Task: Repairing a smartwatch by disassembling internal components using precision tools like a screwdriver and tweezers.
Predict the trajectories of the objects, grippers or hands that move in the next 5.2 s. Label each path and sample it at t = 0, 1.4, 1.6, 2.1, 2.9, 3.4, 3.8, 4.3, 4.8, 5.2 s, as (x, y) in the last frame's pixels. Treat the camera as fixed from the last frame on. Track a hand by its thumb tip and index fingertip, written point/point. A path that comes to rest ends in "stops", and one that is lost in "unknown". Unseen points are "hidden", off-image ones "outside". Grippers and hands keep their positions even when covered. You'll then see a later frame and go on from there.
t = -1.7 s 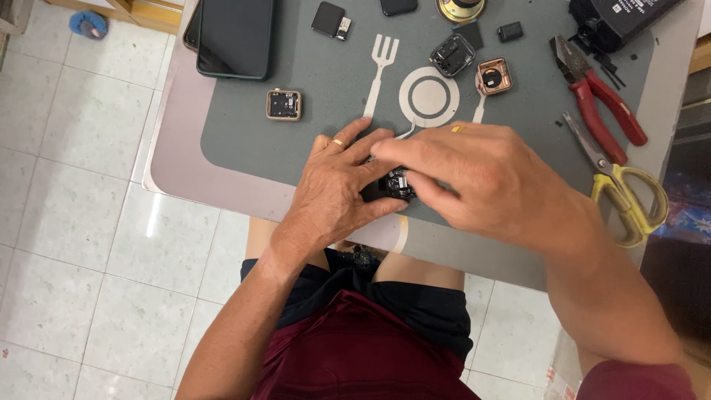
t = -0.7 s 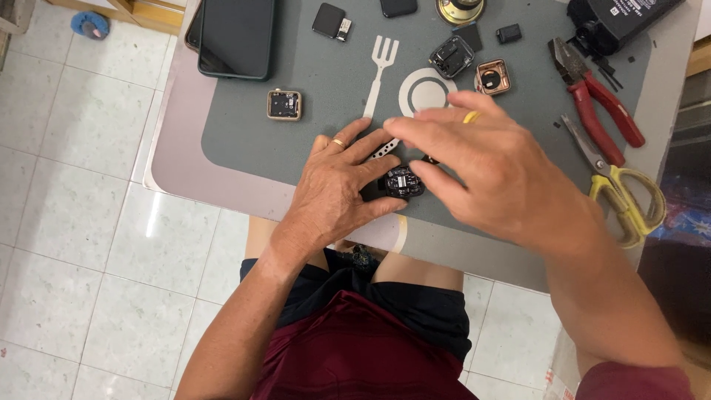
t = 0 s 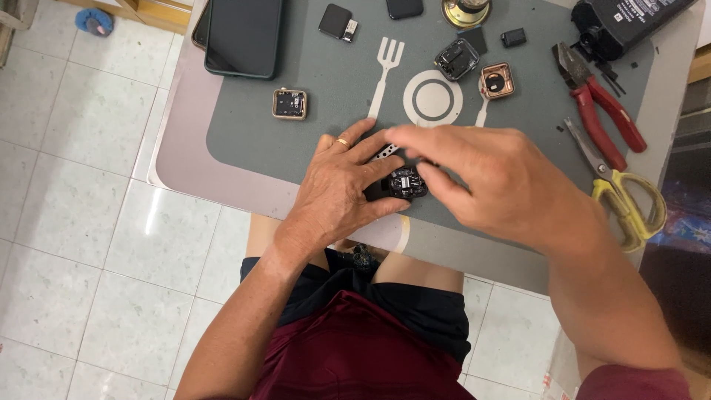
right hand: (425, 159)/(390, 139) (414, 152)/(398, 139) (413, 159)/(394, 146) (400, 154)/(407, 139) (423, 158)/(392, 151) (409, 156)/(405, 144) (421, 156)/(394, 146) (413, 161)/(396, 145) (431, 163)/(387, 152) (406, 166)/(396, 153)

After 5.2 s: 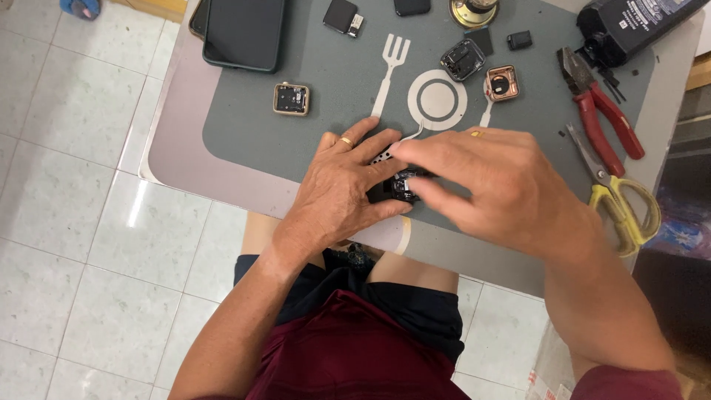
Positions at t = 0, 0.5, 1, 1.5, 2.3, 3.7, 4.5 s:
black precision screwdriver: hidden hidden (421, 162) (440, 167) (430, 171) (442, 166) hidden
right hand: (412, 168)/(403, 155) (436, 161)/(401, 154) (430, 160)/(405, 149) (423, 155)/(404, 138) (436, 162)/(402, 149) (420, 158)/(408, 144) (446, 161)/(403, 148)

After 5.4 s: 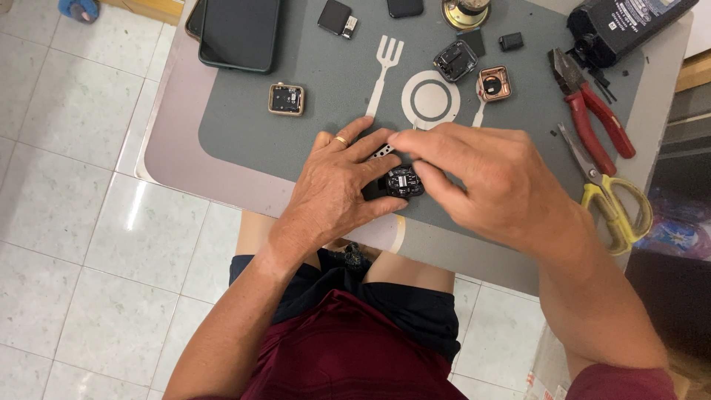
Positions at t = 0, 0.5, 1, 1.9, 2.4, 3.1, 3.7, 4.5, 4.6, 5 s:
black precision screwdriver: hidden (421, 167) (435, 163) (424, 167) (429, 164) (432, 162) (435, 161) (461, 159) (467, 162) (496, 179)
left hand: (404, 202)/(398, 161) (405, 201)/(397, 161) (404, 202)/(398, 161) (405, 200)/(400, 160) (404, 202)/(397, 162) (404, 203)/(397, 161) (404, 203)/(397, 161) (369, 165)/(379, 144) (360, 158)/(370, 143) (363, 171)/(358, 160)
right hand: (421, 151)/(397, 140) (415, 160)/(393, 140) (426, 153)/(397, 137) (439, 161)/(395, 145) (411, 161)/(400, 135) (425, 155)/(397, 137) (427, 152)/(400, 137) (444, 151)/(434, 129) (455, 147)/(448, 131) (515, 167)/(542, 142)

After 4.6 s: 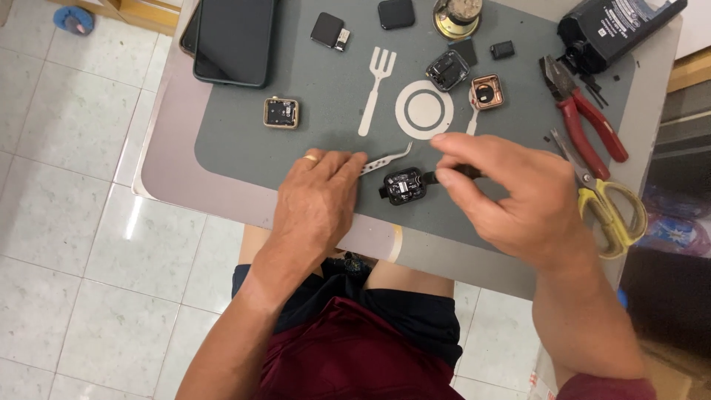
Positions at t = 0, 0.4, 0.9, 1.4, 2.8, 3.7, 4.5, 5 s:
black precision screwdriver: (458, 173) (488, 188) (472, 219) (463, 219) (458, 217) (459, 217) (502, 238) (504, 237)
curved metal tweezers: (380, 162) (374, 172) (404, 171) (397, 183) (405, 180) (403, 180) (462, 52) (465, 14)
left hand: (353, 168)/(363, 154) (358, 181)/(353, 171) (368, 182)/(372, 177) (357, 179)/(347, 201) (367, 190)/(362, 199) (367, 186)/(355, 206) (417, 59)/(397, 82) (428, 19)/(412, 40)
right hand: (446, 159)/(438, 144) (506, 176)/(532, 152) (491, 219)/(516, 206) (478, 221)/(496, 209) (468, 220)/(482, 205) (468, 221)/(480, 206) (524, 238)/(543, 222) (522, 238)/(540, 218)

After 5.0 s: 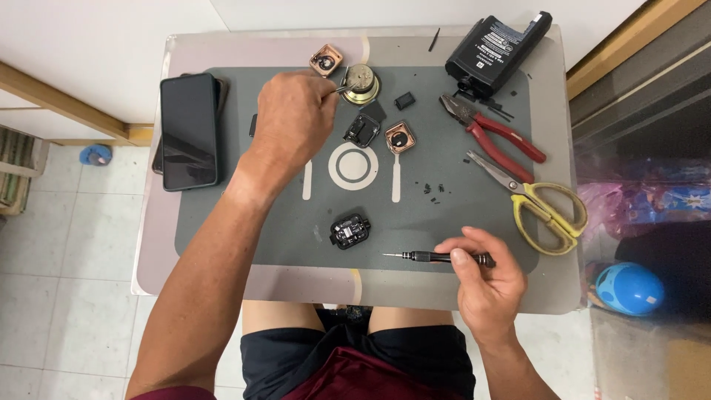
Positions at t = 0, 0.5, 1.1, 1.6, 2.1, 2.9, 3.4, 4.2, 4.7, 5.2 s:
black precision screwdriver: (440, 257) (439, 257) (422, 248) (317, 232) (319, 224) hidden hidden hidden (316, 225) hidden
curved metal tweezers: (343, 89) (337, 90) (279, 214) (283, 207) stops
opened black smartwatch body: (350, 231) (350, 231) (350, 231) (340, 234) (342, 234) (334, 237) stops
left hand: (325, 97)/(316, 116) (318, 98)/(311, 116) (272, 225)/(269, 217) (341, 251)/(314, 212) (341, 250)/(324, 222) (335, 250)/(327, 219) stops
right hand: (456, 254)/(466, 231) (455, 253)/(463, 231) (436, 237)/(434, 223) (321, 215)/(311, 202) (325, 206)/(308, 202) (321, 214)/(274, 221) (309, 211)/(275, 218) (299, 222)/(272, 225) (301, 217)/(289, 214) (311, 222)/(273, 225)

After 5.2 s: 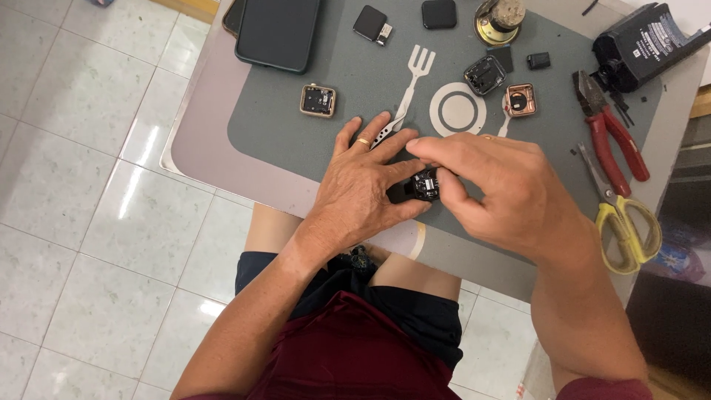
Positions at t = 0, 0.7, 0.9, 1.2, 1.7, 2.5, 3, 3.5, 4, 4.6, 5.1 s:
right hand: (450, 161)/(416, 147) (436, 155)/(418, 147) (452, 157)/(423, 148) (452, 162)/(419, 150) (444, 150)/(427, 144) (445, 158)/(422, 147) (444, 150)/(433, 140) (453, 160)/(424, 141) (441, 151)/(431, 137) (450, 161)/(424, 142) (453, 157)/(437, 128)

